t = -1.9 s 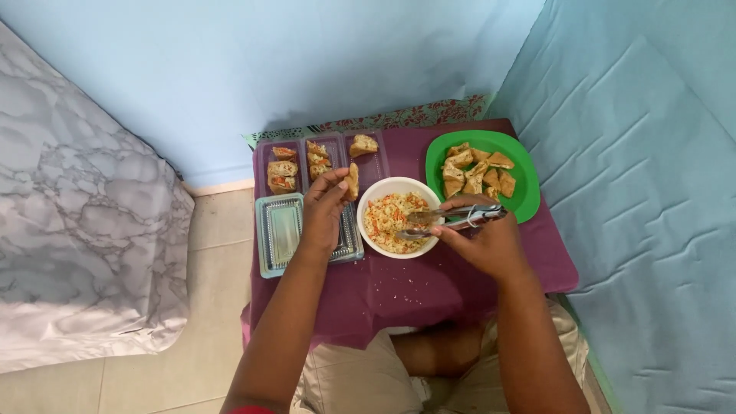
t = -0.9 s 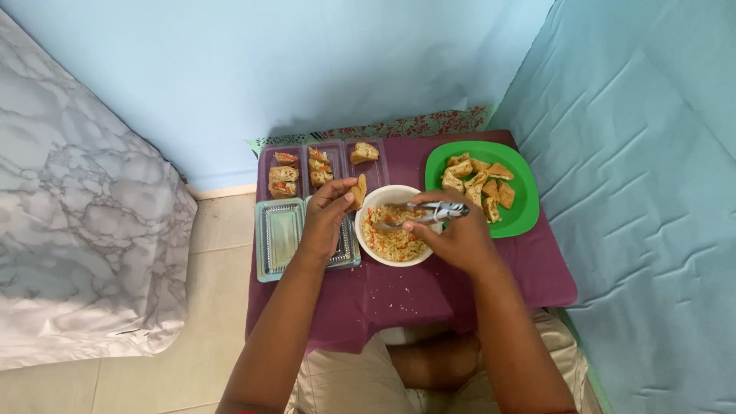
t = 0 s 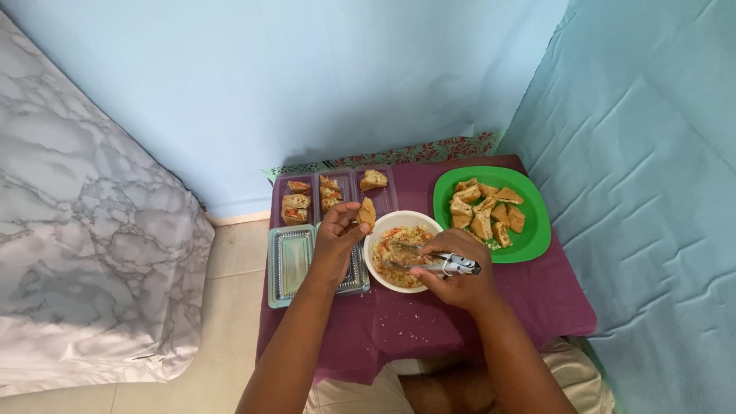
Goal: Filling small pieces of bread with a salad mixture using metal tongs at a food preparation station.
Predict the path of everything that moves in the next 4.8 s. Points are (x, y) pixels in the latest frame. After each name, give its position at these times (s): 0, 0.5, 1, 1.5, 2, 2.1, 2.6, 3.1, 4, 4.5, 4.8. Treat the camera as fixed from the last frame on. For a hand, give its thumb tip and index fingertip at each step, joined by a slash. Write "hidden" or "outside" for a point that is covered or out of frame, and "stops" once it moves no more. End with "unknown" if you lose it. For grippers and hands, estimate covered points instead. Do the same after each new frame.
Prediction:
metal tongs: (435, 261) (440, 264) (443, 265) (445, 260) (438, 268) (435, 271) (452, 242) (450, 265) (450, 265) (452, 234) (460, 237)
right hand: (411, 269)/(421, 252) (417, 267)/(428, 256) (422, 267)/(433, 258) (424, 264)/(433, 253) (416, 270)/(425, 258) (413, 277)/(421, 263) (440, 242)/(451, 234) (435, 264)/(449, 254) (437, 264)/(452, 255) (436, 243)/(442, 220) (450, 247)/(454, 229)

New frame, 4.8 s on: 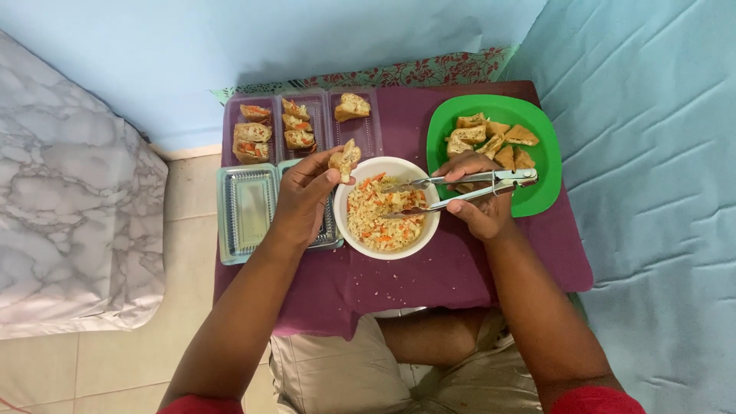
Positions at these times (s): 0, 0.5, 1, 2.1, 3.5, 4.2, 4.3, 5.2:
small golden bread piece: (345, 160) (348, 162) (351, 164) (368, 193) (361, 181) (357, 172) (353, 169) (346, 170)
metal tongs: (458, 190) (441, 194) (463, 173) (461, 175) (451, 177) (473, 167) (479, 165) (463, 174)
left hand: (335, 174)/(341, 149) (342, 180)/(342, 150) (351, 190)/(342, 158) (346, 190)/(367, 171) (353, 194)/(361, 167) (347, 192)/(343, 160) (344, 188)/(341, 157) (335, 182)/(332, 157)
right hand: (444, 203)/(451, 179) (422, 209)/(428, 195) (467, 180)/(472, 166) (476, 183)/(479, 164) (452, 189)/(458, 166) (492, 168)/(486, 153) (497, 163)/(492, 152) (467, 175)/(470, 170)

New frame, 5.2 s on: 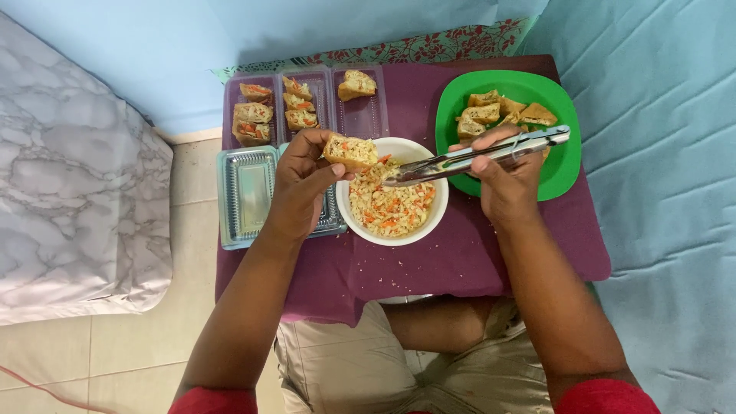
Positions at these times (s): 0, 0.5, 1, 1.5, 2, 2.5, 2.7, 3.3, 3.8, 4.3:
small golden bread piece: (351, 153) (377, 177) (372, 167) (371, 167) (364, 163) (351, 158) (350, 158) (374, 170) stops
metal tongs: (476, 156) (476, 158) (477, 154) (463, 163) (498, 147) (433, 181) (459, 167) (481, 153) (481, 150) (475, 153)
left hand: (339, 166)/(336, 139) (364, 195)/(363, 165) (364, 189)/(358, 157) (366, 186)/(357, 155) (356, 183)/(349, 151) (344, 173)/(339, 141) (342, 173)/(338, 141) (364, 190)/(360, 157) (364, 187)/(360, 154) (363, 187)/(355, 154)
right hand: (481, 157)/(485, 152) (495, 169)/(498, 145) (496, 172)/(494, 136) (460, 176)/(469, 154) (524, 146)/(514, 130) (409, 200)/(419, 176) (439, 175)/(449, 160) (500, 163)/(499, 141) (503, 161)/(501, 135) (491, 165)/(492, 140)

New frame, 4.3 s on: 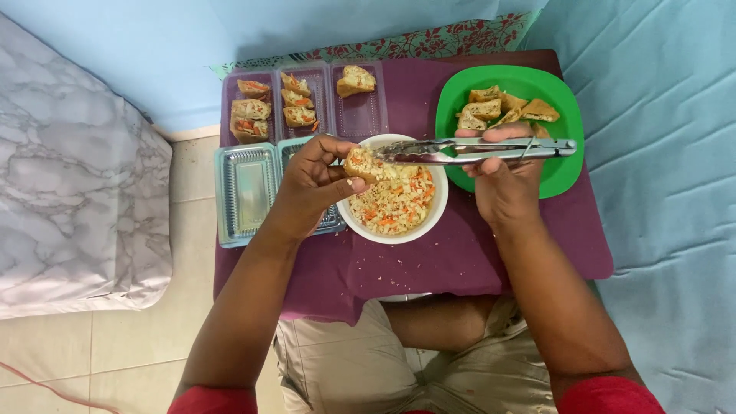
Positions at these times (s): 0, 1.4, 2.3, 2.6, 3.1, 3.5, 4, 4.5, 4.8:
small golden bread piece: (369, 167) (367, 159) (358, 156) (357, 156) stops
metal tongs: (474, 151) (471, 162) (483, 149) (485, 146) (486, 149) (483, 149) (490, 148) (481, 148) (489, 144)
left hand: (361, 186)/(353, 152) (366, 180)/(351, 149) (357, 178)/(340, 145) (355, 177)/(340, 144) (352, 174)/(339, 142) stops
right hand: (490, 163)/(491, 138) (475, 176)/(482, 150) (488, 152)/(496, 136) (488, 152)/(499, 135) (488, 162)/(501, 137) (483, 154)/(497, 138) (499, 148)/(502, 136) (484, 153)/(493, 140) (494, 145)/(503, 134)

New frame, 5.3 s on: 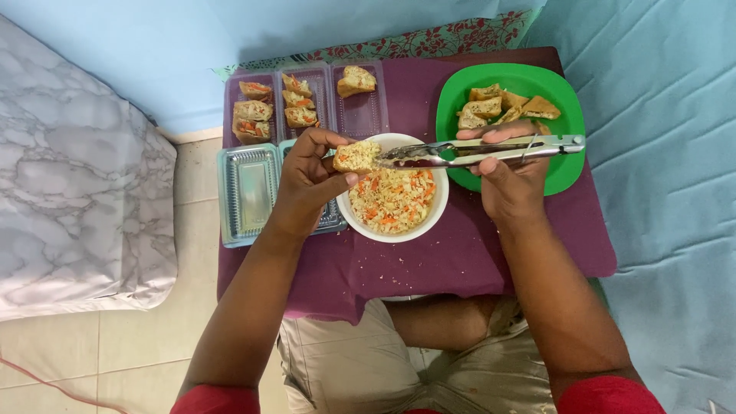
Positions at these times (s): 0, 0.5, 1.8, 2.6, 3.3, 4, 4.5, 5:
small golden bread piece: (358, 158) (362, 160) (366, 164) (367, 167) (345, 151) (345, 150) (377, 172) (376, 173)
metal tongs: (480, 151) (478, 147) (470, 156) (461, 157) (436, 183) (467, 159) (473, 148) (478, 146)
left hand: (355, 176)/(342, 145) (358, 180)/(346, 148) (365, 184)/(354, 149) (369, 188)/(357, 153) (344, 169)/(329, 137) (347, 168)/(331, 137) (379, 193)/(363, 158) (376, 195)/(362, 160)
right hand: (484, 157)/(493, 140) (483, 154)/(494, 136) (483, 168)/(489, 144) (468, 165)/(473, 144) (414, 206)/(426, 173) (467, 158)/(474, 148) (491, 151)/(495, 135) (501, 145)/(499, 123)

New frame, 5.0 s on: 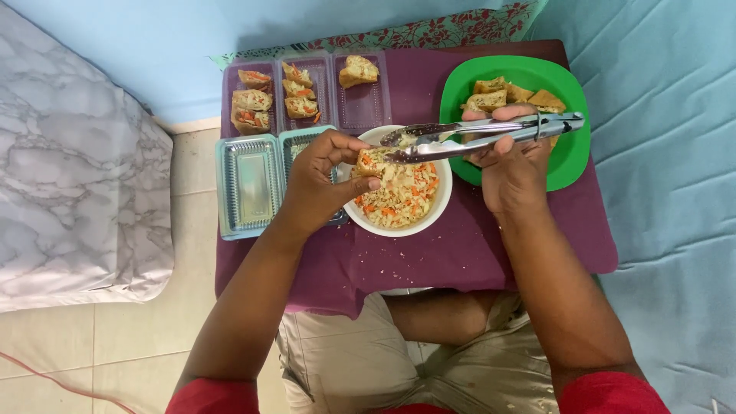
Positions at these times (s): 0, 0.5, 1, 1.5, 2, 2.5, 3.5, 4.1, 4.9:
small golden bread piece: (377, 164) (375, 164) (377, 164) (372, 157) (370, 160) (370, 151) (352, 143) (350, 143) (365, 131)
metal tongs: (482, 137) (471, 140) (461, 141) (478, 135) (468, 143) (486, 139) (445, 171) (494, 149) (497, 166)
left hand: (377, 186)/(363, 150) (376, 185)/(363, 150) (378, 183)/(366, 151) (373, 177)/(359, 144) (378, 177)/(363, 145) (373, 171)/(357, 140) (357, 161)/(342, 131) (355, 160)/(340, 129) (361, 152)/(353, 119)
right hand: (507, 136)/(504, 113) (492, 131)/(490, 124) (466, 135)/(474, 129) (492, 127)/(496, 121) (477, 139)/(485, 128) (504, 133)/(506, 125) (422, 181)/(438, 166) (485, 148)/(505, 134) (498, 169)/(504, 127)

